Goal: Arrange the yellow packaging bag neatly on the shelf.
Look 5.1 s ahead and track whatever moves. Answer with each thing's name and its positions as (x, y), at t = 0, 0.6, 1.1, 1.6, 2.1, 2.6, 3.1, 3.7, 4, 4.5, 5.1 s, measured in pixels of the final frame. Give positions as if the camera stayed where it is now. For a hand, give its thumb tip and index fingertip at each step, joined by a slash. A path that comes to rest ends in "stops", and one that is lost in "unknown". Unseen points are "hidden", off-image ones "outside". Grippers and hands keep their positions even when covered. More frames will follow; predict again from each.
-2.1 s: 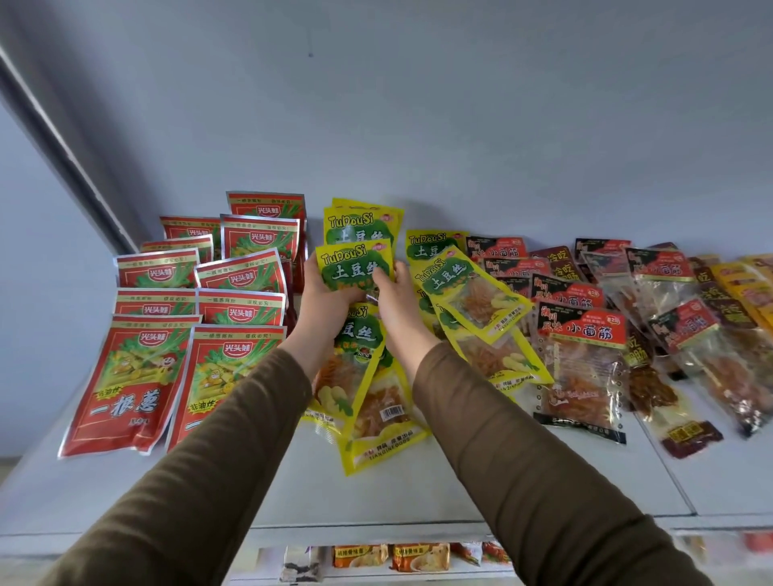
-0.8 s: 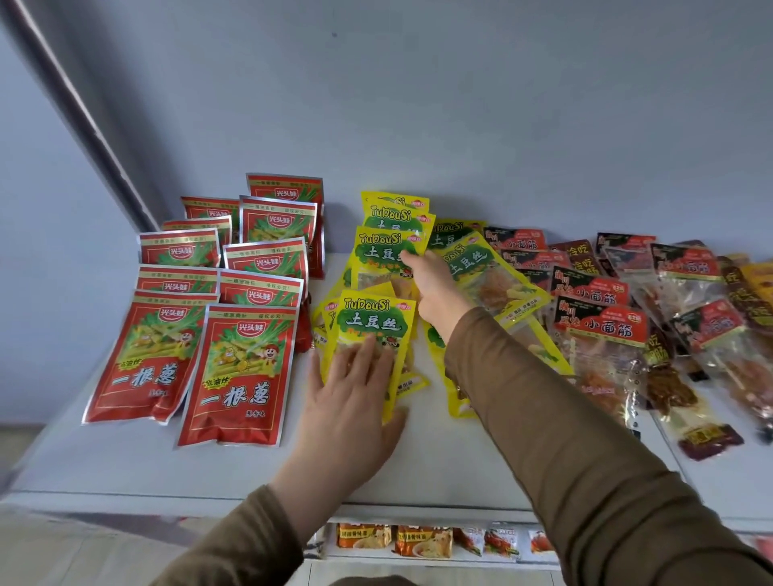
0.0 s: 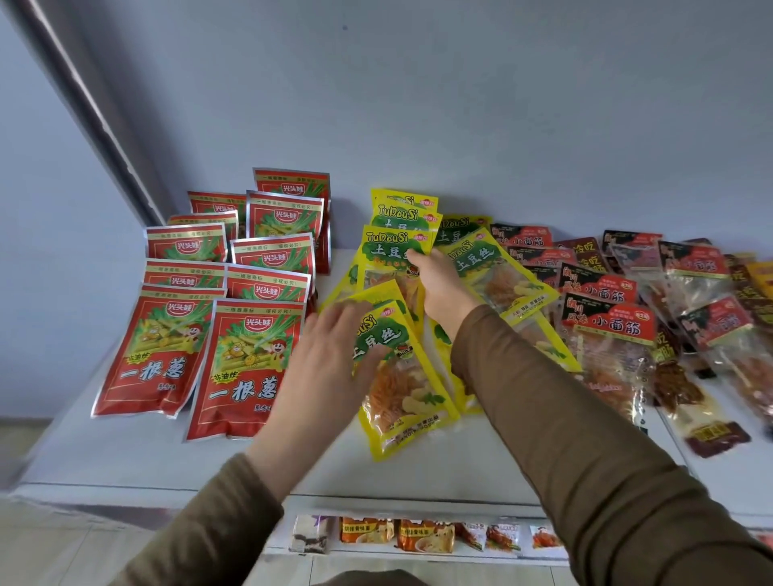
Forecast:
yellow snack bag: (396, 381) (389, 384) (360, 368) (360, 368) (360, 368) (365, 394) (358, 375) (361, 378) (360, 378) (359, 377) (345, 369)
yellow snack bag: (377, 294) (383, 305) (385, 291) (385, 291) (385, 291) (385, 291) (364, 298) stops
bunch of yellow snack bags: (396, 244) (393, 245) (383, 237) (382, 233) (379, 244) (381, 247) (371, 242) (374, 237) (374, 234) (368, 242) (361, 245)
left hand: (387, 346)/(368, 305) (374, 331)/(373, 320) (361, 265)/(348, 245) (327, 254)/(331, 259) (335, 241)/(338, 244) (424, 349)/(397, 288) (405, 389)/(407, 322) (404, 390)/(408, 324) (405, 389)/(408, 323) (404, 390)/(407, 324) (387, 396)/(380, 333)
right hand: (410, 250)/(409, 251) (400, 248)/(399, 246) (392, 242)/(402, 236) (394, 241)/(400, 231) (387, 240)/(386, 240) (390, 264)/(392, 244) (390, 228)/(384, 228) (401, 213)/(393, 221) (405, 215)/(395, 219) (399, 211)/(398, 240) (401, 269)/(403, 267)

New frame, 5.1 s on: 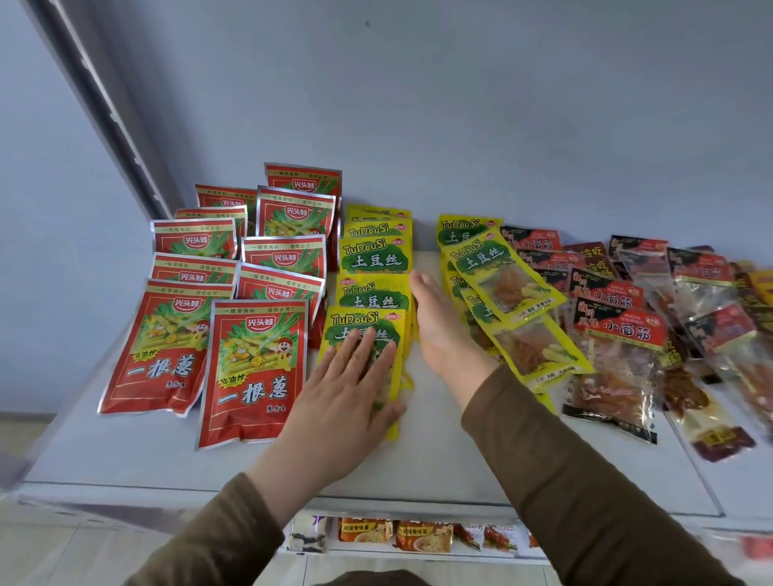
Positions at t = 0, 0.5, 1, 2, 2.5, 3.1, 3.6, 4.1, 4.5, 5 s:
yellow snack bag: (504, 278) (504, 278) (502, 282) (479, 344) (483, 366) (489, 381) (488, 399) (483, 399) (467, 384) (455, 390)
yellow snack bag: (534, 344) (534, 344) (534, 344) (484, 311) (465, 298) (475, 298) (480, 303) (469, 303) (469, 299) (470, 314)
bunch of yellow snack bags: (466, 230) (466, 230) (466, 230) (466, 230) (471, 256) stops
left hand: (403, 397)/(394, 333) (411, 385)/(399, 327) (547, 384)/(523, 305) (513, 368)/(487, 312) (521, 414)/(495, 345) (508, 355)/(461, 291) (484, 305)/(433, 255) (536, 400)/(521, 336) (520, 450)/(516, 382) (518, 453)/(512, 381)
right hand: (414, 269)/(414, 267) (406, 267)/(415, 261) (526, 252)/(516, 241) (486, 335)/(489, 293) (489, 269)/(489, 250) (487, 259)/(487, 247) (490, 251)/(490, 246) (494, 271)/(494, 249) (496, 286)/(492, 276) (497, 301)/(496, 283)

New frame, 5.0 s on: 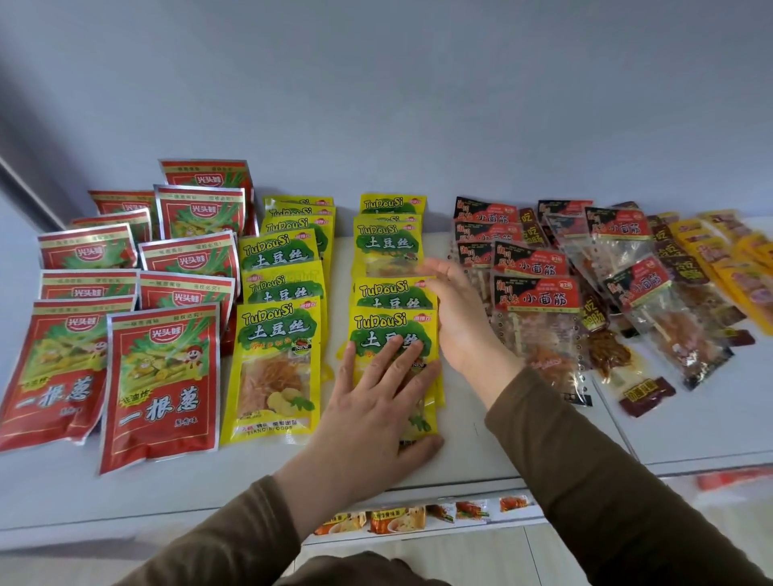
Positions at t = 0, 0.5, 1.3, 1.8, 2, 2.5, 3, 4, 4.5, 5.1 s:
yellow snack bag: (275, 370) (275, 370) (275, 370) (275, 370) (275, 370) (275, 370) (275, 370) (275, 370) (275, 370) (255, 355)
yellow snack bag: (394, 375) (389, 354) (387, 351) (390, 350) (390, 351) (388, 351) (386, 352) (389, 361) (387, 359) (373, 376)
yellow snack bag: (394, 296) (385, 279) stops
bunch of yellow snack bags: (390, 236) (390, 236) (379, 227) (374, 230) (374, 229) (374, 229) (361, 228) (388, 238) (384, 234) (365, 227)
left hand: (440, 432)/(435, 360) (441, 401)/(431, 332) (443, 400)/(428, 326) (440, 402)/(429, 327) (440, 401)/(427, 326) (440, 402)/(429, 328) (438, 405)/(426, 327) (441, 395)/(428, 321) (437, 390)/(430, 317) (349, 385)/(330, 323)
right hand: (419, 280)/(416, 262) (423, 264)/(422, 261) (421, 219)/(412, 225) (397, 258)/(396, 235) (397, 258)/(397, 251) (385, 198)/(402, 206) (372, 239)/(389, 190) (417, 236)/(417, 225) (395, 237)/(415, 223) (395, 278)/(426, 238)

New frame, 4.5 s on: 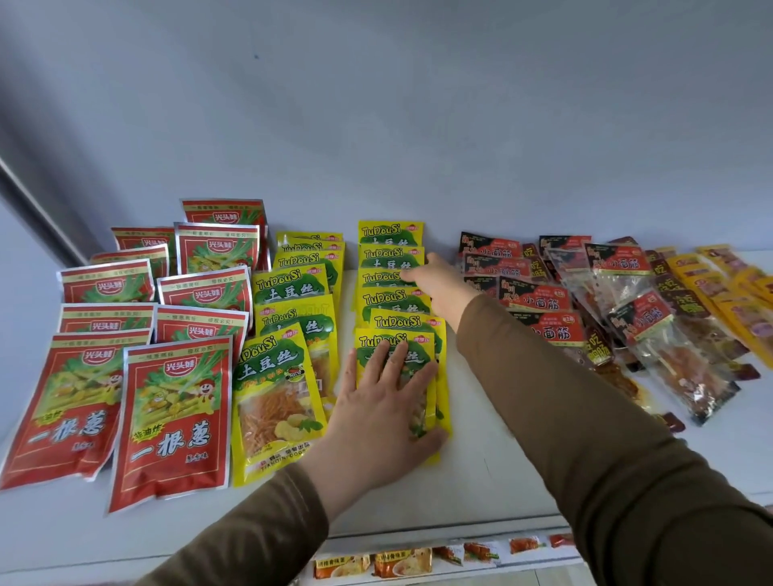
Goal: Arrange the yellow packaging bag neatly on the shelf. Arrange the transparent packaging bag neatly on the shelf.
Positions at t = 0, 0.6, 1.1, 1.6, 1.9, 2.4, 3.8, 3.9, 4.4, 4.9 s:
yellow snack bag: (275, 402) (268, 390) (291, 399) (287, 391) stops
yellow snack bag: (396, 393) (385, 411) (394, 420) (393, 415) (389, 418) (371, 422) stops
yellow snack bag: (408, 323) (408, 323) (393, 337) (385, 329) stops
bunch of yellow snack bags: (391, 268) (373, 262) stops
transparent snack bag with red top: (558, 336) (558, 336) (558, 336) (558, 336) (558, 336) (558, 336) (557, 364) (552, 365) (556, 365) (549, 364)
bunch of transparent snack bags with red tops: (501, 266) (501, 266) (501, 266) (501, 266) (501, 266) (501, 266) (501, 266) (501, 266) (494, 273) (481, 271)
bunch of dark red snack bags: (535, 261) (535, 261) (535, 261) (535, 261) (535, 261) (535, 261) (544, 270) (545, 270) (557, 275) (557, 275)
left hand: (447, 425)/(438, 351) (360, 420)/(342, 358) (339, 445)/(328, 387) (371, 442)/(364, 385) (367, 443)/(360, 380) (514, 406)/(498, 350) (553, 361)/(526, 319) (548, 361)/(526, 319) (554, 363)/(525, 320) (554, 361)/(520, 324)
right hand: (402, 271)/(421, 257) (405, 314)/(434, 274) (381, 389)/(414, 314) (386, 380)/(417, 315) (382, 379)/(411, 318) (548, 322)/(558, 288) (555, 319)/(546, 272) (562, 315)/(550, 268) (521, 302)/(520, 283) (499, 288)/(506, 266)

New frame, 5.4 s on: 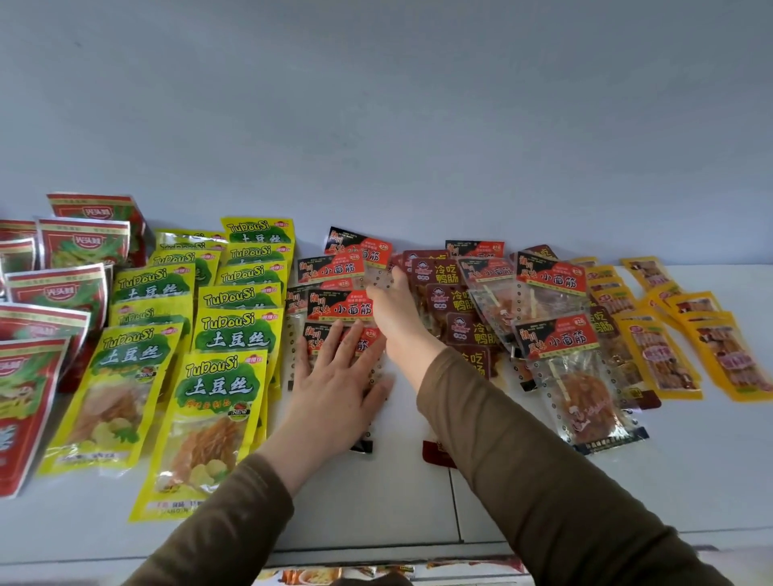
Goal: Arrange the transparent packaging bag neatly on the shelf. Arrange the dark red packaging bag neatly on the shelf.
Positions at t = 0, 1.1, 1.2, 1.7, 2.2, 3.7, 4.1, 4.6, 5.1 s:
transparent snack bag with red top: (338, 381) (343, 388) (343, 389) (335, 389) (326, 395) (319, 400) (318, 404) (323, 400) (323, 400)
bunch of transparent snack bags with red tops: (342, 273) (337, 265) (335, 261) (342, 264) (340, 270) (321, 275) stops
dark red snack bag: (469, 366) (469, 366) (469, 366) (469, 366) (469, 366) (469, 366) (469, 366) (464, 408) (420, 415)
bunch of dark red snack bags: (443, 290) (443, 290) (443, 290) (443, 290) (443, 290) (443, 290) (443, 290) (426, 291) (409, 283)
left hand: (389, 373)/(379, 330) (377, 372)/(349, 309) (377, 372)/(348, 307) (368, 368)/(342, 310) (364, 395)/(350, 339) (327, 404)/(316, 350) (339, 426)/(324, 377) (485, 396)/(476, 344) (449, 396)/(432, 342)
right hand: (373, 287)/(396, 265) (353, 252)/(349, 260) (347, 257)/(346, 254) (353, 261)/(359, 249) (356, 271)/(365, 262) (354, 344)/(359, 312) (357, 356)/(361, 323) (429, 284)/(423, 270) (375, 294)/(387, 280)

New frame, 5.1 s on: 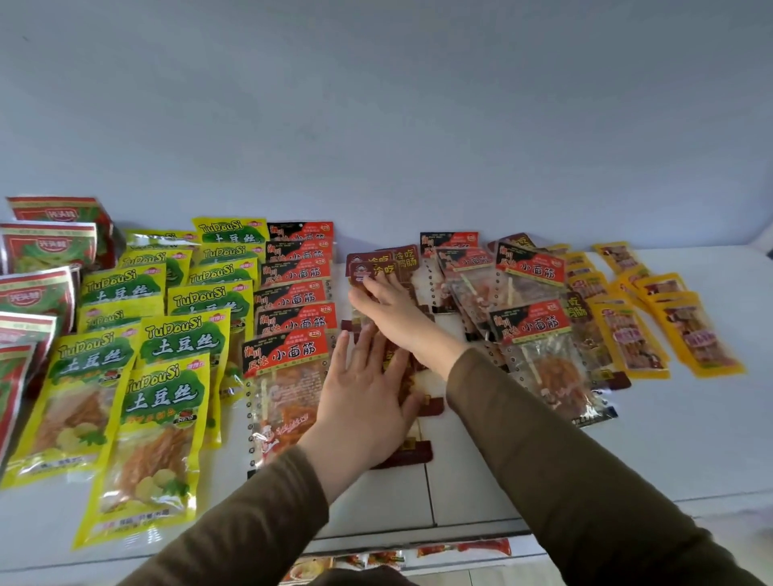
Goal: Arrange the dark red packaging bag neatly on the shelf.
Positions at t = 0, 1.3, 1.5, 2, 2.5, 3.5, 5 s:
dark red snack bag: (396, 405) (416, 389) (416, 389) (400, 395) (390, 404) stops
bunch of dark red snack bags: (384, 275) (398, 277) (401, 273) (391, 268) (404, 262) (402, 265) (388, 282)
left hand: (424, 385)/(407, 332) (462, 346)/(411, 299) (437, 339)/(408, 297) (431, 342)/(396, 308) (380, 270)/(337, 257) (363, 271)/(354, 237) (360, 298)/(337, 273)
right hand: (349, 287)/(363, 273) (378, 268)/(385, 267) (386, 270)/(389, 266) (367, 263)/(377, 260) (389, 261)/(393, 250) (395, 270)/(395, 259) (395, 265)/(383, 265)

